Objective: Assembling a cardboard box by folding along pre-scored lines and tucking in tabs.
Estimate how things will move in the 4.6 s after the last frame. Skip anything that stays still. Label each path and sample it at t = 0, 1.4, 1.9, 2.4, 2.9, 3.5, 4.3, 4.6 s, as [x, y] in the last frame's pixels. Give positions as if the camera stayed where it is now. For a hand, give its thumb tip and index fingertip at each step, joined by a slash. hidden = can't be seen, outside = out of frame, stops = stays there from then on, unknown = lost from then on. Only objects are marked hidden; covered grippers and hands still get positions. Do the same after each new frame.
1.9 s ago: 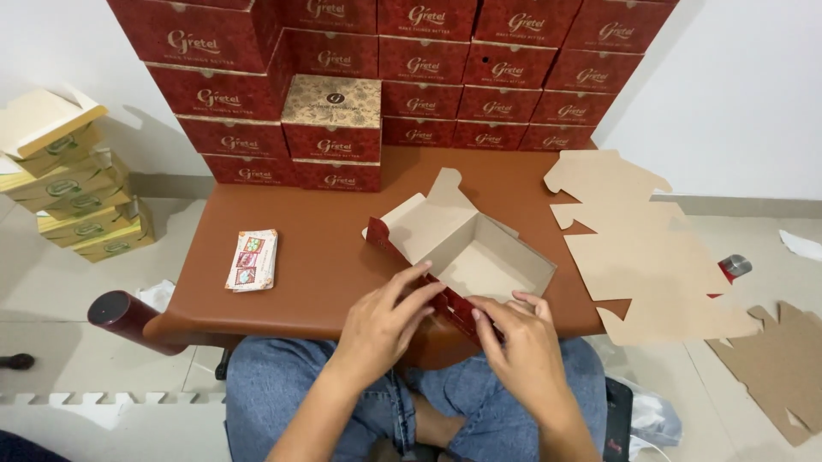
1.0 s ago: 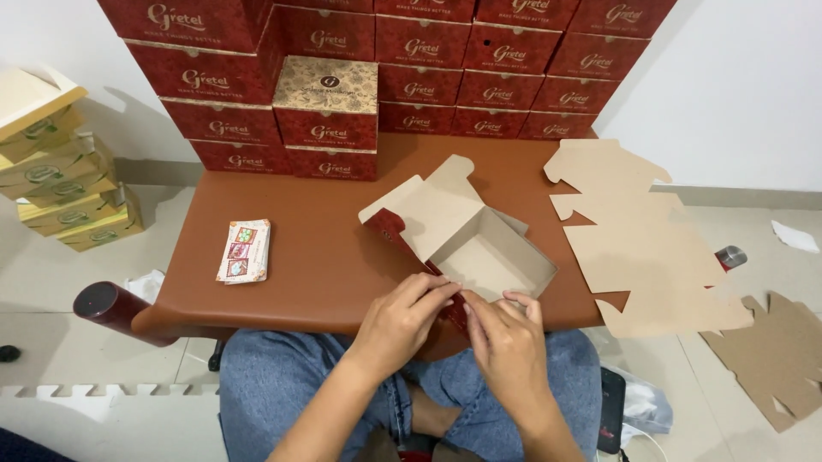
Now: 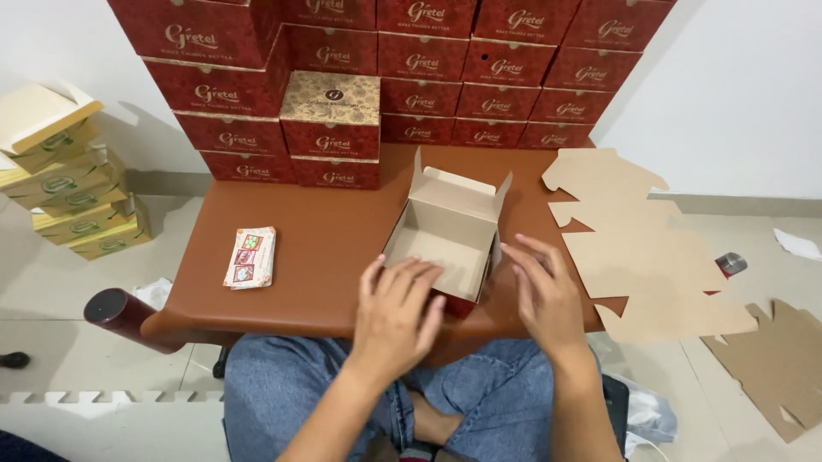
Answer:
small printed card: [250, 257] [250, 257] [250, 257] [250, 257] [250, 250] [310, 319] [426, 227] [424, 235]
left hand: [440, 297]/[441, 267] [478, 289]/[468, 275] [307, 291]/[281, 256] [245, 303]/[201, 265] [247, 302]/[215, 268] [292, 350]/[264, 320] [408, 241]/[412, 230] [409, 247]/[409, 237]
right hand: [519, 267]/[500, 248] [507, 261]/[477, 256] [410, 295]/[395, 272] [254, 277]/[248, 259] [265, 267]/[261, 265] [302, 338]/[296, 327] [450, 251]/[443, 241] [444, 261]/[447, 262]

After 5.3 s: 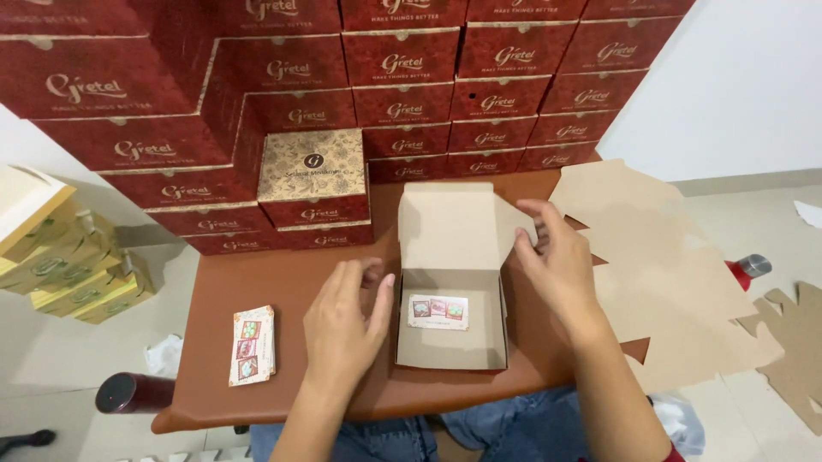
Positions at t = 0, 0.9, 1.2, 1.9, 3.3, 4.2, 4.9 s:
red cardboard box with patterned tan lid: [451, 295] [451, 323] [452, 321] [454, 323] [447, 316] [298, 141] [286, 137]
left hand: [393, 282]/[379, 266] [387, 339]/[379, 292] [393, 346]/[388, 294] [392, 368]/[383, 303] [395, 379]/[398, 366] [259, 201]/[242, 187] [388, 315]/[370, 269]
right hand: [516, 241]/[516, 210] [516, 344]/[516, 301] [514, 348]/[511, 302] [518, 357]/[508, 309] [496, 374]/[500, 350] [364, 176]/[357, 146] [402, 264]/[403, 216]

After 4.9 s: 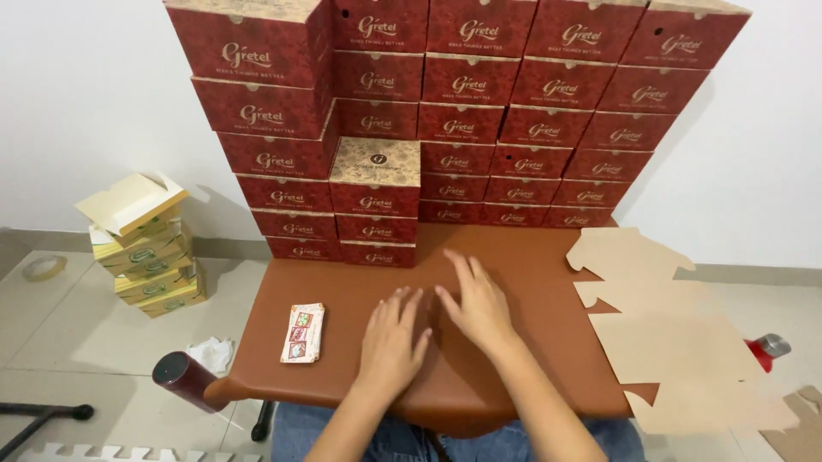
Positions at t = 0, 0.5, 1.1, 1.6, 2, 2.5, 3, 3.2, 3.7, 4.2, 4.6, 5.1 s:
flat die-cut box blank, tan and red: [663, 326] [663, 326] [663, 326] [664, 331] [620, 329] [502, 309] [497, 304] [499, 300] [500, 298] [499, 296] [499, 326] [498, 321]
left hand: [425, 330]/[416, 288] [445, 354]/[437, 324] [447, 357]/[438, 327] [442, 377]/[429, 339] [452, 383]/[431, 338] [445, 388]/[460, 365] [461, 385]/[458, 385] [456, 347]/[450, 347] [438, 353]/[449, 335] [451, 359]/[442, 325] [426, 430]/[442, 369] [423, 339]/[412, 314]
right hand: [442, 289]/[448, 249] [466, 354]/[471, 323] [483, 387]/[484, 346] [669, 451]/[651, 392] [597, 419]/[584, 387] [455, 413]/[445, 397] [560, 405]/[556, 385] [556, 357]/[562, 337] [481, 390]/[513, 341] [471, 374]/[482, 329] [553, 447]/[535, 376] [558, 350]/[595, 314]

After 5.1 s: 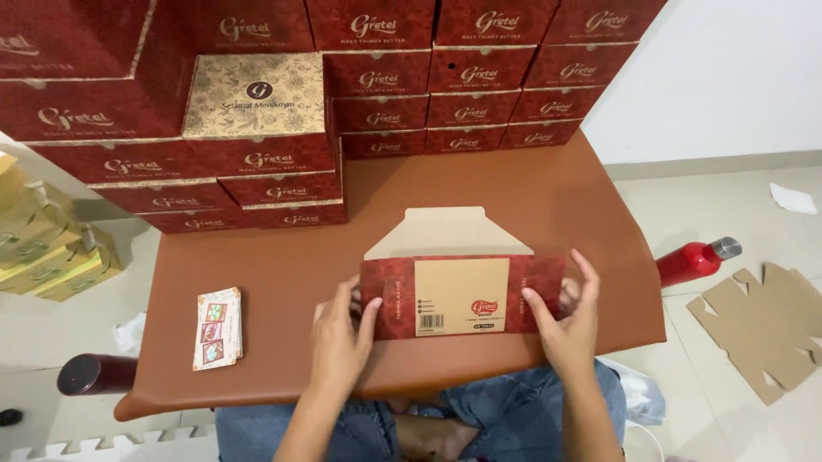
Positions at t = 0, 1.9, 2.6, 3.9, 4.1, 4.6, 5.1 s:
flat die-cut box blank, tan and red: [460, 282] [452, 286] [446, 305] [437, 301] [435, 303] [490, 302] [444, 313]
left hand: [376, 308]/[360, 280] outside [420, 358]/[386, 315] [424, 331]/[388, 284] [458, 349]/[461, 318] [451, 345]/[440, 315] [415, 351]/[397, 297]
right hand: [528, 300]/[570, 257] [468, 308]/[483, 259] [491, 333]/[496, 318] [479, 374]/[499, 328] [492, 341]/[509, 324] [581, 314]/[585, 316] [480, 363]/[472, 315]

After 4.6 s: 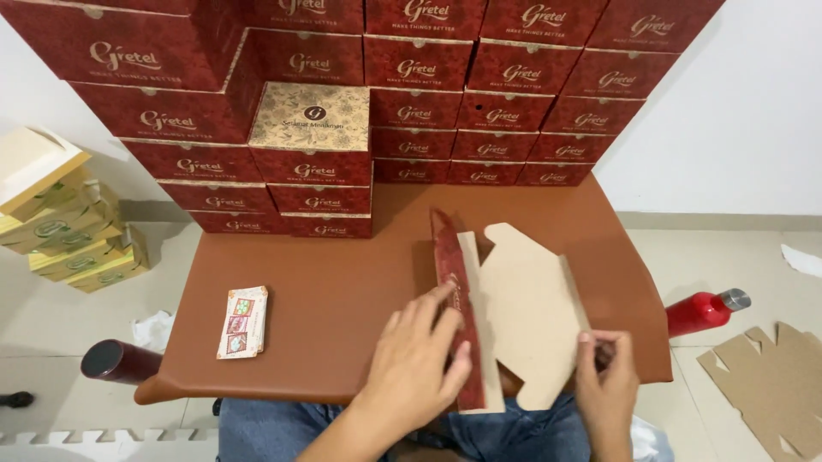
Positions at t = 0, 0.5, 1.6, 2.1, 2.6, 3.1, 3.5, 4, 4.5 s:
flat die-cut box blank, tan and red: [501, 317] [456, 326] [454, 313] [457, 278] [460, 278] [466, 288] [464, 288] [458, 288] [443, 286]
left hand: [463, 350]/[455, 321] [425, 361]/[413, 307] [420, 356]/[412, 322] [442, 374]/[457, 335] [427, 349]/[426, 313] [430, 377]/[440, 363] [443, 394]/[445, 364] [503, 371]/[487, 317] [502, 376]/[486, 311]
right hand: [586, 339]/[590, 342] [488, 375]/[483, 329] [542, 347]/[541, 327] [516, 220]/[519, 201] [542, 350]/[535, 323] [554, 379]/[566, 351] [523, 398]/[510, 377] [515, 363]/[540, 342] [514, 372]/[508, 335]

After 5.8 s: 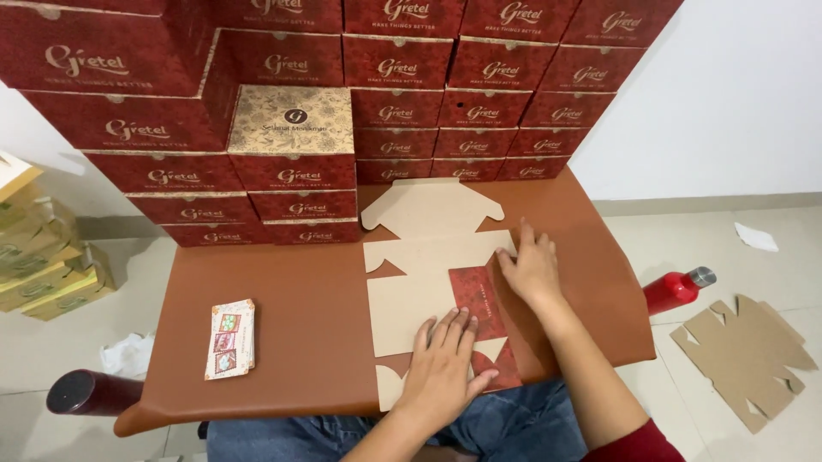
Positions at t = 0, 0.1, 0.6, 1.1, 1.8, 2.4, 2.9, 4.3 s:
left hand: [496, 370]/[472, 320] [497, 370]/[472, 320] [497, 370]/[472, 320] [498, 369]/[473, 319] [498, 370]/[473, 319] [497, 366]/[472, 316] [496, 366]/[478, 315] [482, 402]/[472, 344]
right hand: [502, 250]/[525, 220] [505, 243]/[523, 219] [518, 231]/[509, 218] [470, 256]/[469, 237] [454, 239]/[447, 212] [442, 234]/[454, 207] [486, 336]/[490, 296] [489, 388]/[503, 349]

